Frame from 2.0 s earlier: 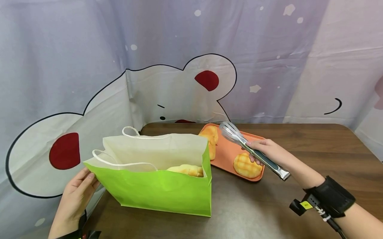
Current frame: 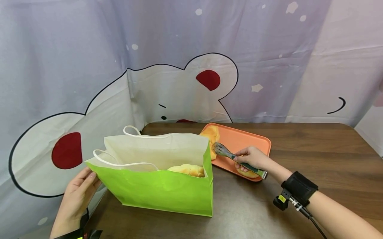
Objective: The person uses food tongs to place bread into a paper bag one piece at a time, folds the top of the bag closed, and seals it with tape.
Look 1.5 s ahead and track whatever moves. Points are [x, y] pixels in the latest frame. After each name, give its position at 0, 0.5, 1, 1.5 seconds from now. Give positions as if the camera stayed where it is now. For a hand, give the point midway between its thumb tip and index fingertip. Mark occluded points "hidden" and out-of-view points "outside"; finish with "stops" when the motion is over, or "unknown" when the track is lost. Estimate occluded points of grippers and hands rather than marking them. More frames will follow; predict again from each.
metal tongs with dark grips: [238, 159] [245, 155] [254, 144] hidden
triangular bread slice: [212, 145] [212, 137] [218, 120] hidden
right hand: [235, 159] [243, 154] [253, 143] unknown

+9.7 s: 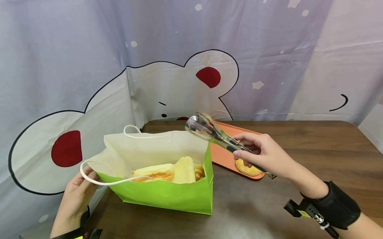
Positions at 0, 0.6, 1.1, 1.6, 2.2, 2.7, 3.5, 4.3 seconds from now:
metal tongs with dark grips: [228, 143] [262, 151] [281, 163] [297, 170] [290, 164] [290, 169] [290, 166] [283, 143]
round crosshatched bun: [247, 167] [247, 167] [247, 167] [247, 167] [244, 161] [240, 159] [239, 148] [218, 119]
right hand: [234, 150] [263, 154] [281, 163] [296, 171] [291, 167] [290, 173] [291, 167] [285, 145]

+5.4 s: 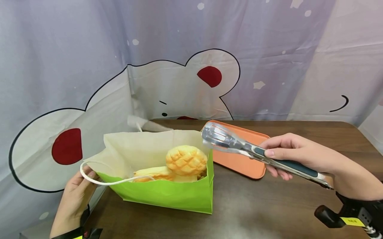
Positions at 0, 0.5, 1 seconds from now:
metal tongs with dark grips: [261, 153] [274, 149] [274, 161]
right hand: [268, 159] [274, 150] [276, 163]

